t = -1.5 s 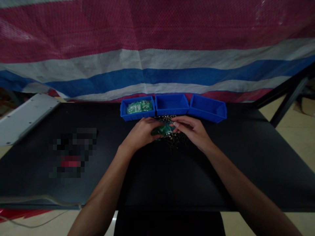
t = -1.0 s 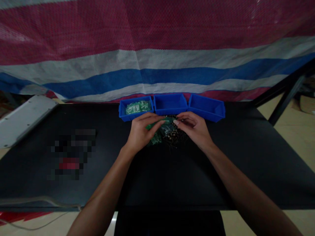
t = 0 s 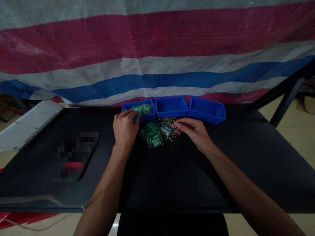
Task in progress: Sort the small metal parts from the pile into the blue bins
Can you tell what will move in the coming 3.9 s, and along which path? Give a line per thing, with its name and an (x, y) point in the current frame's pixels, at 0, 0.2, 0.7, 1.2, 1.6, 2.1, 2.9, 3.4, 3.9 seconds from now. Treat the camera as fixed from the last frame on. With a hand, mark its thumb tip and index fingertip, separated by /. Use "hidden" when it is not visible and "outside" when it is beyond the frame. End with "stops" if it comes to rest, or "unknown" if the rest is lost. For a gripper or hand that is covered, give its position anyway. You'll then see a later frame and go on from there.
green plastic packet: (155, 140) (155, 140) (155, 140) (158, 138) (161, 132) (168, 131) (142, 110) stops
left hand: (139, 114)/(140, 112) (145, 115)/(143, 112) (148, 118)/(147, 112) (164, 146)/(168, 131) (161, 130)/(166, 127) (168, 122)/(168, 116) (151, 117)/(150, 114) (156, 131)/(159, 124) (152, 127)/(159, 121)
right hand: (175, 124)/(173, 123) (175, 124)/(173, 124) (175, 124)/(173, 123) (176, 123)/(174, 122) (176, 123)/(173, 122) (169, 135)/(171, 136) (176, 123)/(173, 120) stops

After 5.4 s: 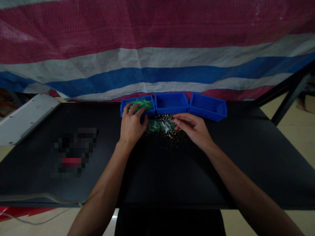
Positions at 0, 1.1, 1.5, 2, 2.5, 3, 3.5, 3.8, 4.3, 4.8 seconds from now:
clear gray-green plastic packet: (166, 126) (168, 126) (168, 122) (171, 121) (151, 107) (154, 104) (153, 104) (155, 102) (154, 103) (144, 103)
left hand: (146, 115)/(148, 108) (166, 134)/(171, 124) (163, 124)/(169, 120) (169, 125)/(170, 118) (150, 109)/(156, 107) (158, 114)/(162, 105) (156, 117)/(163, 105) (158, 118)/(162, 106) (155, 116)/(159, 105) (150, 114)/(150, 104)
right hand: (175, 121)/(172, 117) (174, 122)/(172, 118) (173, 123)/(171, 119) (171, 128)/(172, 125) (174, 120)/(173, 115) (176, 119)/(173, 116) (175, 120)/(172, 117) stops

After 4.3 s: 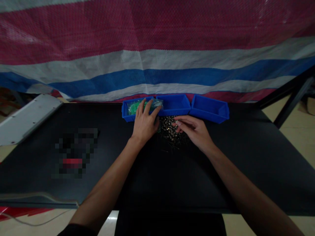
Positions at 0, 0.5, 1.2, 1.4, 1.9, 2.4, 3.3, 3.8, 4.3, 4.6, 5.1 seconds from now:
clear gray-green plastic packet: (156, 104) (146, 105) (143, 106) (143, 106) hidden hidden hidden hidden hidden hidden hidden
green plastic packet: (157, 127) (157, 127) (157, 125) (157, 122) (154, 120) (142, 101) (145, 104) stops
clear green plastic packet: hidden hidden hidden hidden (148, 130) (139, 129) (148, 118) (158, 116) (130, 110) stops
left hand: (156, 117)/(161, 106) (151, 115)/(151, 105) (158, 129)/(160, 124) (156, 124)/(160, 121) (153, 119)/(153, 115) (142, 134)/(142, 122) (147, 121)/(147, 115) (153, 117)/(153, 113) (135, 114)/(133, 114) (148, 126)/(151, 122) (151, 125)/(156, 122)
right hand: (176, 122)/(173, 119) (176, 122)/(173, 120) (176, 122)/(173, 119) (176, 122)/(173, 119) (159, 121)/(160, 112) (147, 99)/(144, 97) (153, 124)/(152, 112) (165, 122)/(165, 117) (168, 121)/(166, 118) stops

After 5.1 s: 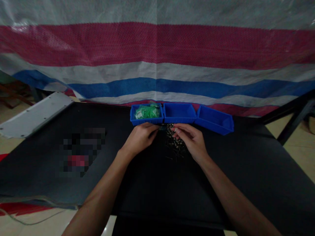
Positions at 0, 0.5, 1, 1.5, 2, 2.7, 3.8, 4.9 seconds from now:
clear dark green plastic packet: (160, 129) (168, 129) (141, 111) (149, 111) stops
left hand: (158, 131)/(163, 129) (159, 128)/(161, 125) (146, 141)/(148, 136) (151, 138)/(154, 137) (168, 128)/(170, 128) (169, 129)/(170, 119) (156, 135)/(159, 135) (169, 137)/(170, 131)
right hand: (175, 130)/(173, 125) (171, 133)/(171, 131) (142, 106)/(136, 107) (161, 111)/(150, 108) (184, 129)/(180, 124) (182, 132)/(180, 122) (186, 126)/(187, 114) (178, 135)/(175, 131)

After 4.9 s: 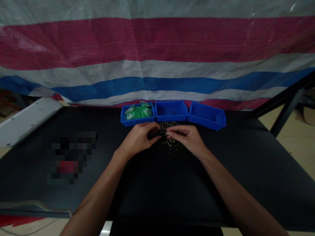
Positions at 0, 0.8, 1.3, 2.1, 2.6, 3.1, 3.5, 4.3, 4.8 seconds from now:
left hand: (160, 136)/(161, 130) (156, 137)/(155, 138) (154, 133)/(155, 135) (160, 136)/(160, 134) (152, 133)/(154, 135) (163, 133)/(162, 129) (155, 129)/(161, 124) (165, 131)/(163, 116) (169, 133)/(166, 118)
right hand: (168, 134)/(166, 130) (173, 127)/(172, 115) (173, 127)/(171, 118) (169, 128)/(168, 120) (172, 126)/(173, 115) (166, 135)/(164, 129) (172, 126)/(178, 106) (168, 134)/(165, 127) (170, 135)/(169, 132)

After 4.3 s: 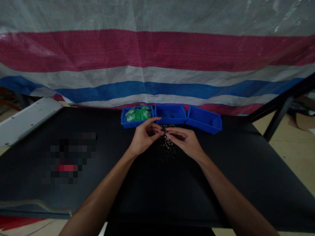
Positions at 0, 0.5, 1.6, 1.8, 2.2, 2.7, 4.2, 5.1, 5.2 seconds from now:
left hand: (164, 134)/(162, 119) (168, 136)/(165, 121) (163, 134)/(167, 123) (159, 137)/(163, 133) (156, 138)/(160, 134) (150, 134)/(153, 133) (157, 139)/(160, 139) (159, 136)/(161, 135) (160, 136)/(162, 134)
right hand: (167, 136)/(165, 129) (169, 138)/(168, 134) (190, 124)/(189, 120) (190, 124)/(189, 119) (190, 124)/(189, 119) (183, 128)/(177, 125) (175, 127)/(175, 116) (175, 128)/(172, 123) (174, 128)/(172, 124)

